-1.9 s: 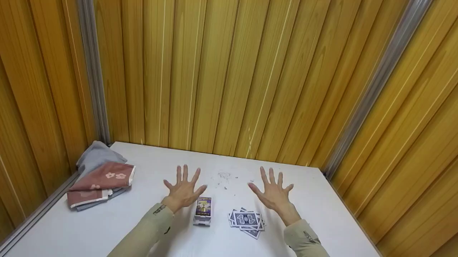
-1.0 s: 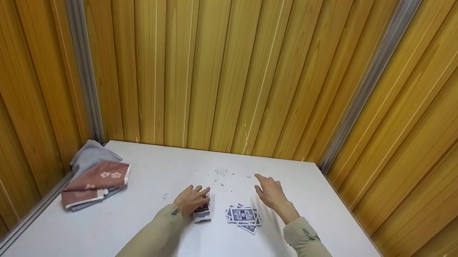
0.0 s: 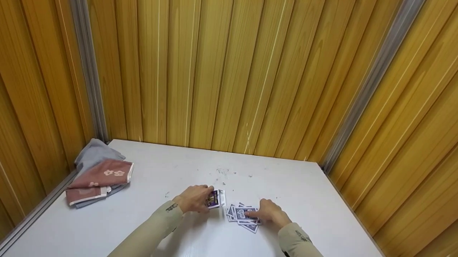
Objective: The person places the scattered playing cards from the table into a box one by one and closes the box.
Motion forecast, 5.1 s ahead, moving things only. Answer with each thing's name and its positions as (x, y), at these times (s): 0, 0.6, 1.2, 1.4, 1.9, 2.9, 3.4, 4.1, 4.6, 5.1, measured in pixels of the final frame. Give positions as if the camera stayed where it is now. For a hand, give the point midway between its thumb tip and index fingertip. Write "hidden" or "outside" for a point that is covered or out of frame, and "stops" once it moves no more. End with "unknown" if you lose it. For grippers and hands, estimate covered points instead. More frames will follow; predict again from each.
blue-backed playing card: (247, 213) (249, 211) (244, 195) (239, 190) (233, 194) (227, 198) (225, 198) (226, 198) (227, 198) hidden
right hand: (257, 214) (260, 210) (256, 197) (252, 195) (245, 199) (237, 199) stops

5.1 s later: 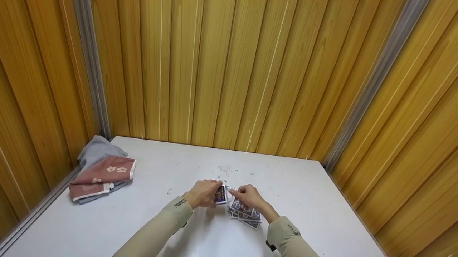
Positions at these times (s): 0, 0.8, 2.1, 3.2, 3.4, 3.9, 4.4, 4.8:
blue-backed playing card: (243, 207) (249, 196) (234, 196) (228, 195) stops
right hand: (238, 198) (254, 199) (235, 193) (238, 195) (238, 194) stops

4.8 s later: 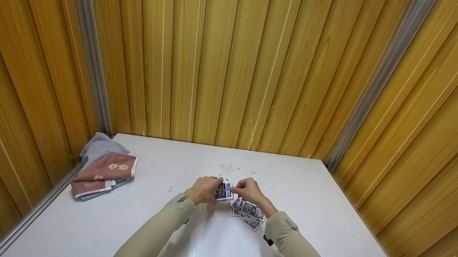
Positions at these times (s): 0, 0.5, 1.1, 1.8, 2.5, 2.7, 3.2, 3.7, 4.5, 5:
blue-backed playing card: (253, 211) (253, 211) (253, 211) (253, 204) (239, 191) (240, 189) (239, 194) (234, 194) (231, 188) (231, 189)
right hand: (236, 193) (235, 194) (245, 196) (262, 202) (247, 186) (247, 184) (244, 189) (239, 187) (244, 190) (242, 192)

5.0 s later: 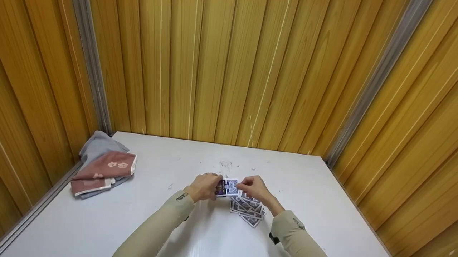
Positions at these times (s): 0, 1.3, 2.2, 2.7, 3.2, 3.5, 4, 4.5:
blue-backed playing card: (251, 197) hidden hidden (252, 197) (254, 193) (247, 185) (239, 187) (236, 191)
right hand: (241, 189) (238, 190) (238, 192) (258, 196) (261, 196) (252, 187) (244, 188) (238, 190)

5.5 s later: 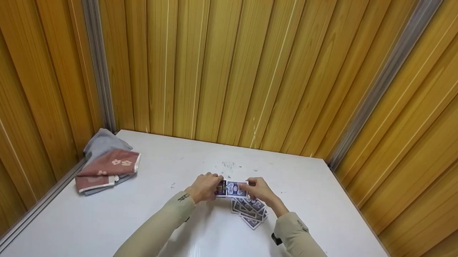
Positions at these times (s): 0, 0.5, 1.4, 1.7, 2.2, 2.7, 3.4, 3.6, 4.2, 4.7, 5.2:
right hand: (244, 189) (246, 190) (245, 189) (244, 190) (243, 191) (242, 192) (241, 193) (241, 194) (240, 195) (257, 199) (264, 203)

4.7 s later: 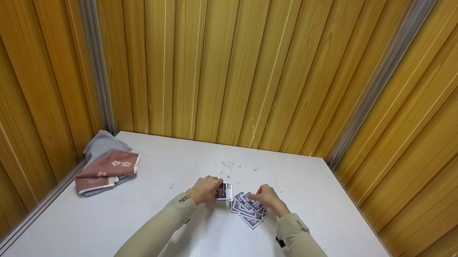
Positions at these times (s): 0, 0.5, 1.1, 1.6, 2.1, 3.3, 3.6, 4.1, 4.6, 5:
blue-backed playing card: (253, 201) (254, 198) (243, 191) (240, 196) (239, 196) (234, 192) stops
right hand: (256, 198) (263, 202) (249, 192) (245, 194) (242, 191) (244, 192) (243, 193) (242, 193) stops

